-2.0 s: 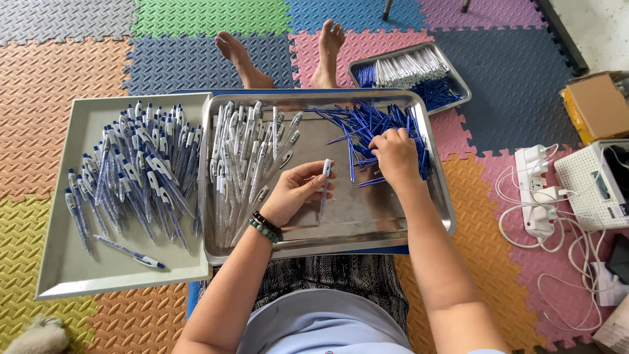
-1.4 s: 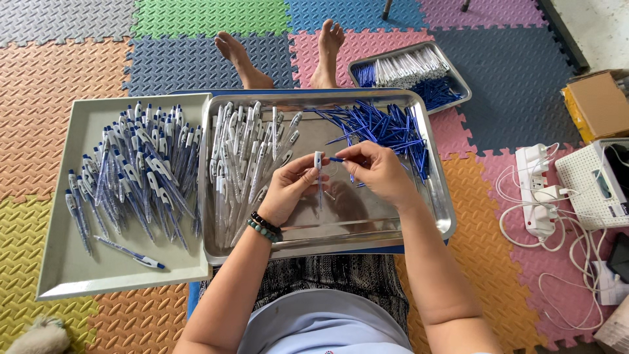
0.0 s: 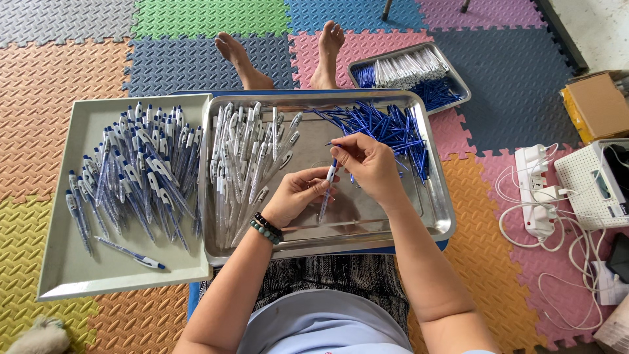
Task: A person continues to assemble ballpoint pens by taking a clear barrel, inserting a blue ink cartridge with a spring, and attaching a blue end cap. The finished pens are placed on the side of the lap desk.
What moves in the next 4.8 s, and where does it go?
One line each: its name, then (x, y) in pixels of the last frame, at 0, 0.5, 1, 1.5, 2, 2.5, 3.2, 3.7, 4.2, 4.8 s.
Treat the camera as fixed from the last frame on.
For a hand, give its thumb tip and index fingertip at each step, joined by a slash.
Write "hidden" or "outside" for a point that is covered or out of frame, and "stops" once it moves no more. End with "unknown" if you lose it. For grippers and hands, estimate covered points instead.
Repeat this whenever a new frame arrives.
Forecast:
clear pen barrel: (327, 191) (325, 191) (323, 194) (323, 194) (232, 166) hidden hidden hidden hidden hidden
left hand: (328, 181)/(334, 166) (326, 180)/(333, 165) (325, 177)/(332, 165) (326, 177)/(332, 166) (241, 155)/(232, 135) (168, 178)/(147, 161) (261, 202)/(260, 200) (324, 175)/(327, 161) (326, 179)/(330, 165) (314, 169)/(318, 155)
right hand: (333, 151)/(332, 143) (331, 156)/(331, 149) (331, 155)/(331, 152) (331, 156)/(332, 155) (354, 153)/(354, 150) (368, 166)/(368, 162) (334, 190)/(334, 186) (341, 152)/(343, 150) (328, 158)/(331, 156) (366, 156)/(364, 154)

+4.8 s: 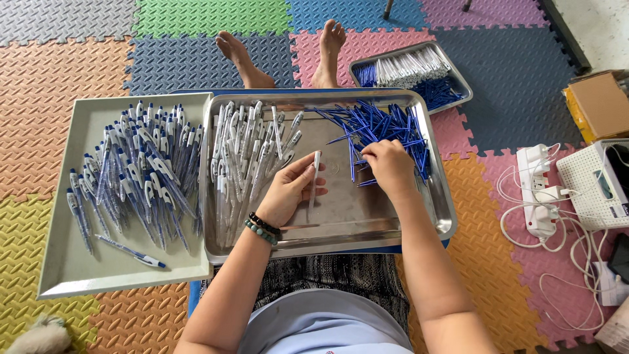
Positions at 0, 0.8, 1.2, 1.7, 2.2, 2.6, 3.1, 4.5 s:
clear pen barrel: (313, 184) (317, 194) (317, 189) (320, 193) (320, 190) (319, 189) (319, 189) (322, 193)
blue ink cartridge: hidden (356, 179) (354, 152) (351, 145) hidden hidden hidden hidden
left hand: (314, 168)/(318, 154) (329, 185)/(329, 168) (325, 178)/(329, 161) (326, 185)/(332, 168) (324, 181)/(331, 164) (321, 177)/(327, 160) (322, 177)/(328, 162) (330, 185)/(334, 169)
right hand: (366, 156)/(364, 154) (336, 182)/(337, 177) (358, 147)/(356, 146) (356, 135)/(357, 122) (328, 159)/(330, 157) (373, 130)/(372, 128) (361, 154)/(362, 150) (333, 150)/(343, 141)

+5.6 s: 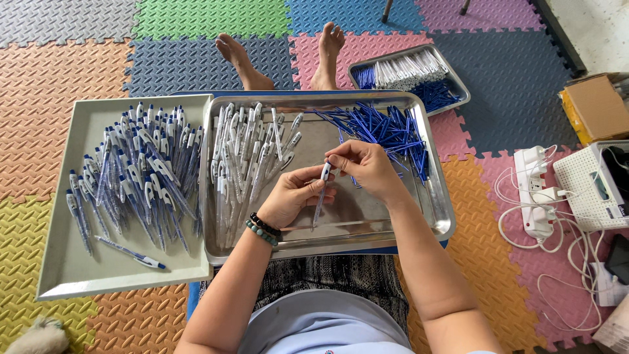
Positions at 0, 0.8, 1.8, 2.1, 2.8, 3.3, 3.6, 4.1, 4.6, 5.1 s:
clear pen barrel: (320, 195) (322, 201) (320, 201) (321, 200) (165, 171) hidden hidden hidden hidden hidden
left hand: (324, 182)/(330, 166) (327, 188)/(334, 173) (324, 185)/(333, 173) (325, 186)/(333, 174) (180, 162)/(164, 147) (162, 170)/(139, 155) (244, 165)/(235, 152) (182, 161)/(150, 142) (174, 154)/(138, 135) (292, 138)/(274, 133)
right hand: (327, 159)/(327, 157) (327, 164)/(332, 165) (328, 162)/(330, 164) (328, 163)/(331, 166) (365, 158)/(365, 156) (358, 166)/(358, 165) (358, 164)/(359, 162) (358, 163)/(357, 160) (361, 161)/(360, 159) (356, 158)/(357, 153)

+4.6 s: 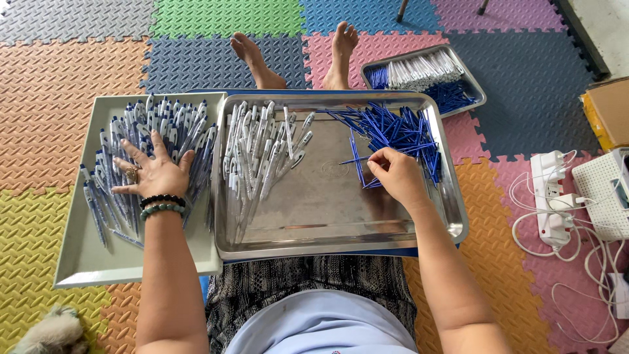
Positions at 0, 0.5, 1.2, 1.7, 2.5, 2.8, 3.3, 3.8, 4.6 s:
blue ink cartridge: hidden hidden hidden hidden (364, 158) (373, 144) (371, 139) (354, 150) hidden
left hand: (188, 151)/(154, 132) (304, 138)/(285, 133) (331, 183)/(332, 157) (331, 187)/(334, 162) (326, 170)/(325, 156) (327, 172)/(327, 158) (336, 185)/(339, 166) (339, 185)/(341, 167) (335, 180)/(335, 166)
right hand: (373, 162)/(371, 160) (367, 159)/(368, 154) (359, 136)/(365, 131) (343, 150)/(347, 146) (381, 158)/(378, 151) (379, 144)/(384, 140) (399, 112)/(399, 115) (355, 136)/(354, 133) (376, 155)/(379, 154)

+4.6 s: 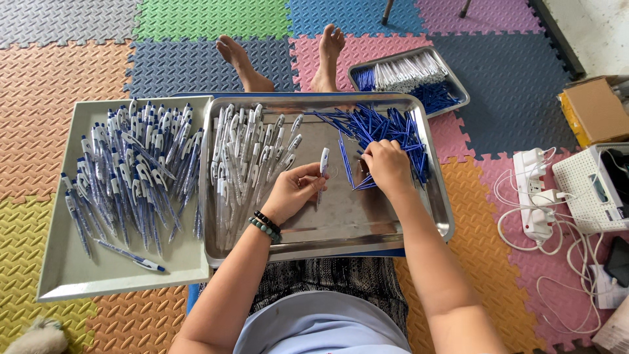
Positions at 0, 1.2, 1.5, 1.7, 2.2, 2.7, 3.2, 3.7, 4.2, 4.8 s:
clear pen barrel: (321, 176) (326, 182) (325, 182) (325, 181) (326, 182) (324, 181) (325, 182) (296, 153) (147, 166) hidden
blue end cap: (361, 153) (338, 151) (337, 151) (337, 151) (336, 151) (334, 151) (336, 152) (298, 127) hidden hidden
left hand: (325, 180)/(325, 167) (329, 183)/(332, 170) (329, 184)/(331, 171) (329, 185)/(333, 173) (328, 183)/(334, 171) (327, 182)/(331, 170) (326, 184)/(330, 172) (300, 167)/(295, 151) (152, 169)/(140, 159) (226, 189)/(218, 187)
right hand: (366, 156)/(368, 154) (336, 139)/(336, 133) (336, 141)/(335, 136) (336, 139)/(335, 137) (334, 144)/(332, 142) (333, 145)/(331, 150) (333, 146)/(334, 153) (365, 145)/(365, 143) (369, 160)/(370, 155) (365, 156)/(362, 152)

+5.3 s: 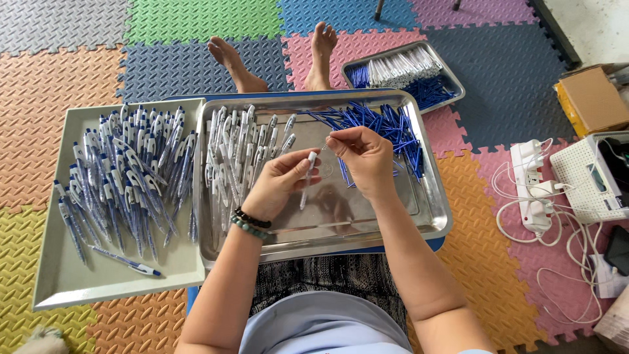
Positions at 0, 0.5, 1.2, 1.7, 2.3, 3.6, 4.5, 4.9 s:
clear pen barrel: (308, 179) (311, 182) (310, 183) (315, 185) (316, 187) (314, 193) stops
blue ink cartridge: hidden hidden (338, 147) (350, 121) (323, 142) hidden hidden hidden
left hand: (310, 160)/(317, 150) (312, 164)/(320, 155) (309, 163)/(317, 154) (314, 167)/(322, 158) (316, 171)/(323, 160) (316, 171)/(324, 162) (322, 174)/(329, 165) (321, 174)/(327, 166)
right hand: (328, 140)/(334, 133) (320, 155)/(322, 150) (342, 156)/(346, 156) (348, 125)/(347, 124) (324, 149)/(325, 144) (337, 165)/(343, 152) (324, 147)/(333, 137) (323, 147)/(329, 145)

